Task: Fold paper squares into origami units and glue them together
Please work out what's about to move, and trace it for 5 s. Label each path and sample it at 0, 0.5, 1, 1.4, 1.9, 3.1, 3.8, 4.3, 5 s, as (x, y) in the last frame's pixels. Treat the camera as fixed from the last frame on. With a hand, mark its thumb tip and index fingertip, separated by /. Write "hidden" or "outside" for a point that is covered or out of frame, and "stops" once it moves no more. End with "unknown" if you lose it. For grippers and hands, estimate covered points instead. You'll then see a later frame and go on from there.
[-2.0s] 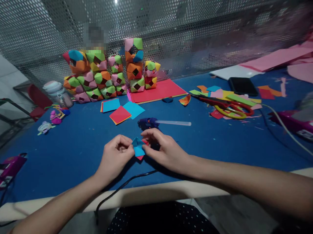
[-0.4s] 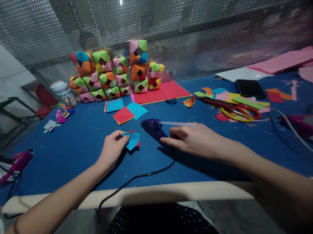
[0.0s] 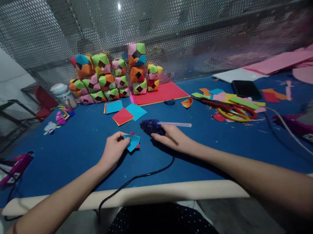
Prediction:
dark blue hot glue gun: (152, 125) (150, 137) (150, 139) (149, 139) (150, 139) (149, 137) (150, 135) (149, 138) (152, 127)
right hand: (153, 135)/(153, 133) (151, 147)/(151, 142) (150, 149)/(152, 145) (151, 149)/(153, 147) (151, 149)/(153, 147) (150, 145)/(153, 146) (150, 142)/(150, 144) (150, 146)/(153, 146) (151, 134)/(159, 138)

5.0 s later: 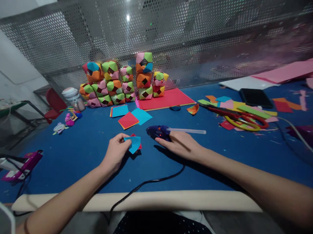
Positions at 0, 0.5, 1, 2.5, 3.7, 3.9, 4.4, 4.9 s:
blue and red folded paper unit: (134, 144) (143, 149) (147, 155) (150, 162) (148, 156) (150, 159) (147, 156) (147, 155)
left hand: (131, 142)/(132, 141) (139, 145)/(138, 146) (144, 148)/(144, 149) (145, 153)/(148, 155) (142, 150)/(141, 152) (144, 152)/(145, 153) (144, 149)/(144, 153) (143, 153)/(139, 153)
right hand: (157, 139)/(165, 143) (152, 149)/(152, 148) (151, 149)/(150, 150) (149, 150)/(151, 150) (151, 149)/(149, 145) (152, 150)/(151, 153) (150, 151)/(149, 150) (152, 151)/(151, 152)

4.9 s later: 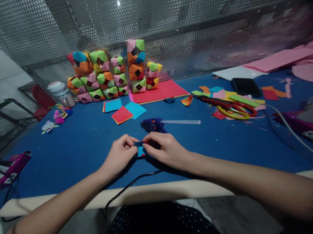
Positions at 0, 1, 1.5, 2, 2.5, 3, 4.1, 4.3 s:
blue and red folded paper unit: (140, 150) (142, 155) (129, 138) (130, 139) (128, 142) stops
dark blue hot glue gun: (152, 124) (152, 124) (152, 124) (154, 123) (149, 137) (148, 138) stops
left hand: (136, 148)/(132, 149) (143, 147)/(142, 147) (131, 136)/(128, 134) (129, 138)/(128, 135) (128, 141)/(129, 137) stops
right hand: (145, 146)/(144, 147) (146, 144)/(144, 147) (166, 138)/(176, 139) (155, 131)/(154, 134) (148, 143)/(152, 144) (149, 146)/(152, 146) stops

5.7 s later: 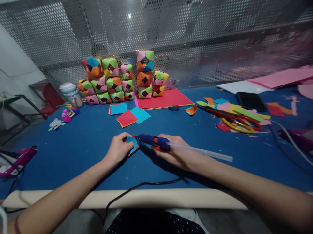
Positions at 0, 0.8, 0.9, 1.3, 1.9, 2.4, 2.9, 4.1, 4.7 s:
blue and red folded paper unit: (133, 145) (132, 142) (132, 141) (140, 151) (144, 154) (146, 157) (148, 158) (147, 154) (144, 153)
dark blue hot glue gun: (154, 141) (158, 129) stops
left hand: (133, 144)/(134, 142) (134, 141)/(131, 137) (134, 140)/(131, 136) (143, 148)/(141, 144) (142, 146)/(141, 148) (142, 147)/(143, 150) (146, 148)/(145, 150) (144, 149)/(144, 146) (143, 146)/(143, 145)
right hand: (154, 149)/(158, 149) (158, 138)/(168, 141) (168, 144)/(180, 147) (146, 147)/(147, 146) (149, 148)/(145, 146) (147, 148)/(149, 151) (150, 148)/(148, 149) (150, 148)/(150, 153) (148, 146)/(146, 149)

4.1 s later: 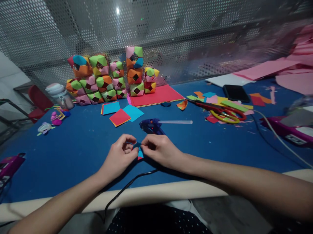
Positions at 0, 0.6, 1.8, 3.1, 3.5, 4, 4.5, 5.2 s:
blue and red folded paper unit: (140, 152) (137, 151) (125, 142) (127, 146) stops
dark blue hot glue gun: (151, 124) (151, 124) (151, 123) (146, 143) (146, 144) (146, 144) (146, 144) (149, 138)
left hand: (136, 148)/(137, 145) (135, 145)/(136, 143) (123, 135)/(123, 137) (126, 142)/(128, 140) stops
right hand: (143, 146)/(143, 151) (141, 144)/(139, 147) (152, 133)/(150, 135) (149, 150)/(148, 149) (150, 152)/(149, 149) (150, 152)/(149, 149) (150, 151)/(150, 149) (150, 146)/(153, 147)

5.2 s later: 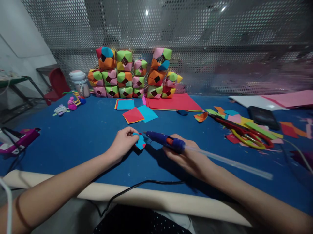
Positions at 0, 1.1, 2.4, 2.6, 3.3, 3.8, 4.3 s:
blue and red folded paper unit: (140, 142) (139, 132) (121, 120) (119, 118) stops
dark blue hot glue gun: (165, 140) (174, 129) stops
black smartphone: (263, 118) (263, 118) (264, 100) (267, 102) (231, 110) (300, 165) (306, 181)
left hand: (139, 138)/(140, 136) (145, 129)/(138, 127) unknown
right hand: (166, 149)/(168, 150) (207, 144)/(207, 142) (261, 106)/(274, 107) (257, 103)/(280, 105) (231, 120)/(250, 111) (303, 196)/outside outside

